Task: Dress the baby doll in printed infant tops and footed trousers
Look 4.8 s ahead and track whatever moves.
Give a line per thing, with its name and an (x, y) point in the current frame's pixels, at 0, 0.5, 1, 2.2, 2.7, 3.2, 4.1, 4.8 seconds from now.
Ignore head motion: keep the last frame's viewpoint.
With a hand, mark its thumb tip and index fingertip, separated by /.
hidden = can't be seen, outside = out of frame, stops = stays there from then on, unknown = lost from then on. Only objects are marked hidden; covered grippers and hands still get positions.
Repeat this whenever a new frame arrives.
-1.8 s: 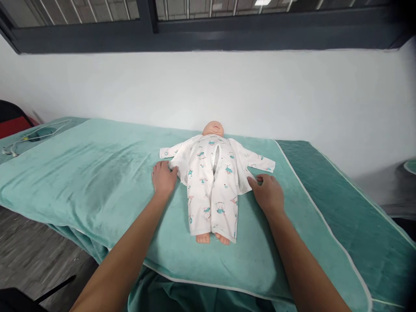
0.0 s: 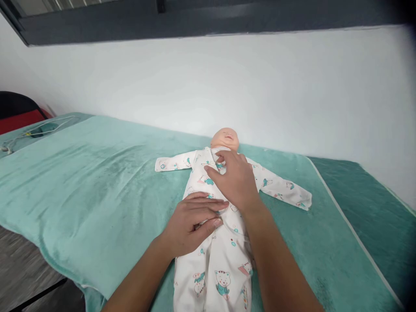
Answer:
left hand: (219, 218)/(222, 227) (200, 156)/(204, 161) (226, 147)/(230, 153) (226, 145)/(226, 146) (228, 147)/(227, 147) (225, 151)/(226, 143) (221, 163)/(220, 164) (226, 158)/(224, 161)
right hand: (209, 165)/(214, 157) (232, 162)/(225, 152) (228, 155)/(237, 162) (229, 149)/(230, 152) (227, 152)/(226, 153) (224, 153)/(223, 155) (230, 170)/(232, 174) (229, 164)/(227, 162)

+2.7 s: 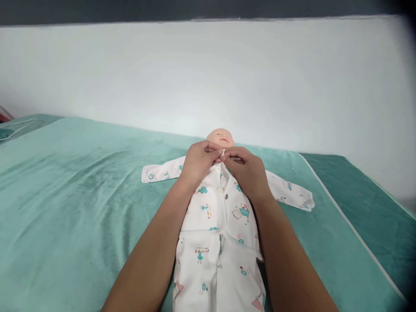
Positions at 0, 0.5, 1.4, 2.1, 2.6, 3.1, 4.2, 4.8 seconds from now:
left hand: (225, 151)/(223, 151) (222, 156)/(222, 147) (219, 173)/(218, 173) (225, 168)/(222, 170) (222, 170)/(221, 170) (223, 175)/(225, 170) (231, 176)/(224, 169) (226, 181)/(222, 170)
right hand: (224, 157)/(223, 159) (220, 159)/(219, 162) (230, 180)/(232, 185) (230, 175)/(226, 171) (227, 176)/(225, 172) (228, 177)/(226, 173) (222, 188)/(225, 179) (218, 195)/(214, 172)

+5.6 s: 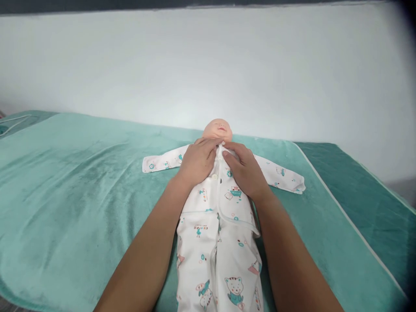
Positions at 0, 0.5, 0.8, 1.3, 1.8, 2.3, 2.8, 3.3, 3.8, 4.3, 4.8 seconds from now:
left hand: (214, 148)/(226, 141) (212, 149)/(222, 144) (215, 158)/(214, 164) (221, 179)/(215, 181) (224, 172)/(218, 174) (225, 177)/(218, 174) (228, 183)/(214, 177) (226, 181)/(215, 175) (223, 181)/(215, 177) (225, 192)/(216, 181) (187, 147)/(191, 142)
right hand: (226, 152)/(221, 146) (227, 152)/(224, 145) (220, 163)/(235, 176) (227, 184)/(244, 190) (222, 168)/(229, 183) (220, 164)/(227, 182) (222, 164)/(228, 178) (223, 164)/(227, 179) (222, 167)/(226, 178) (220, 174)/(222, 175) (231, 159)/(227, 150)

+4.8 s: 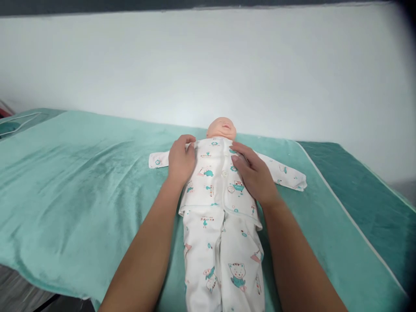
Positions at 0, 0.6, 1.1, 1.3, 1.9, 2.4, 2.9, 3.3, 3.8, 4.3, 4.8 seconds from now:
white printed infant trousers: (222, 257) (222, 257) (222, 257) (222, 257) (222, 257) (217, 250) (217, 254) (217, 252) (217, 260) (216, 253) (217, 256)
left hand: (193, 144)/(196, 140) (153, 167)/(153, 155) (146, 167)/(150, 150) (150, 169)/(153, 151) (171, 298)/(178, 288) (193, 310)/(191, 306) (176, 307)/(177, 298) outside outside stops
right hand: (235, 155)/(231, 148) (286, 186)/(291, 174) (296, 188)/(292, 180) (290, 192)/(290, 182) outside outside outside outside outside outside outside

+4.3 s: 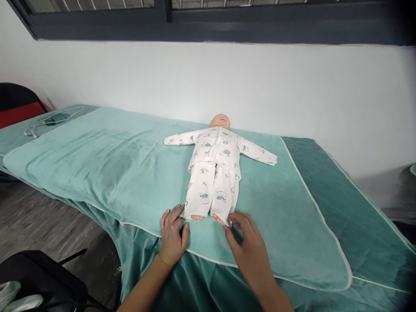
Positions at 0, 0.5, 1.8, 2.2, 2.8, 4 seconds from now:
left hand: (183, 224)/(185, 221) (183, 223)/(185, 221) (195, 146)/(201, 149) (206, 141)/(210, 141) (206, 148)/(208, 144) (204, 159)/(208, 157)
right hand: (228, 224)/(227, 217) (227, 222)/(224, 218) (237, 153)/(234, 156) unknown

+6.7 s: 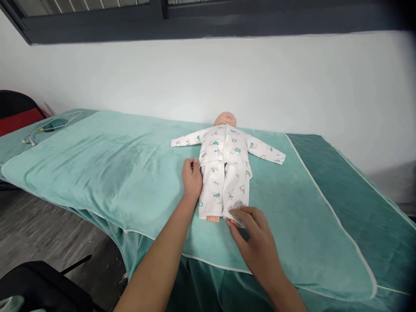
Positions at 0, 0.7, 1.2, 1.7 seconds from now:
pale green and white garment: (12, 305) (12, 305) outside (40, 278)
left hand: (197, 159)/(198, 164) (162, 192)/(166, 191) outside (27, 284)/(17, 275)
right hand: (232, 221)/(231, 213) (258, 260)/(256, 255) unknown

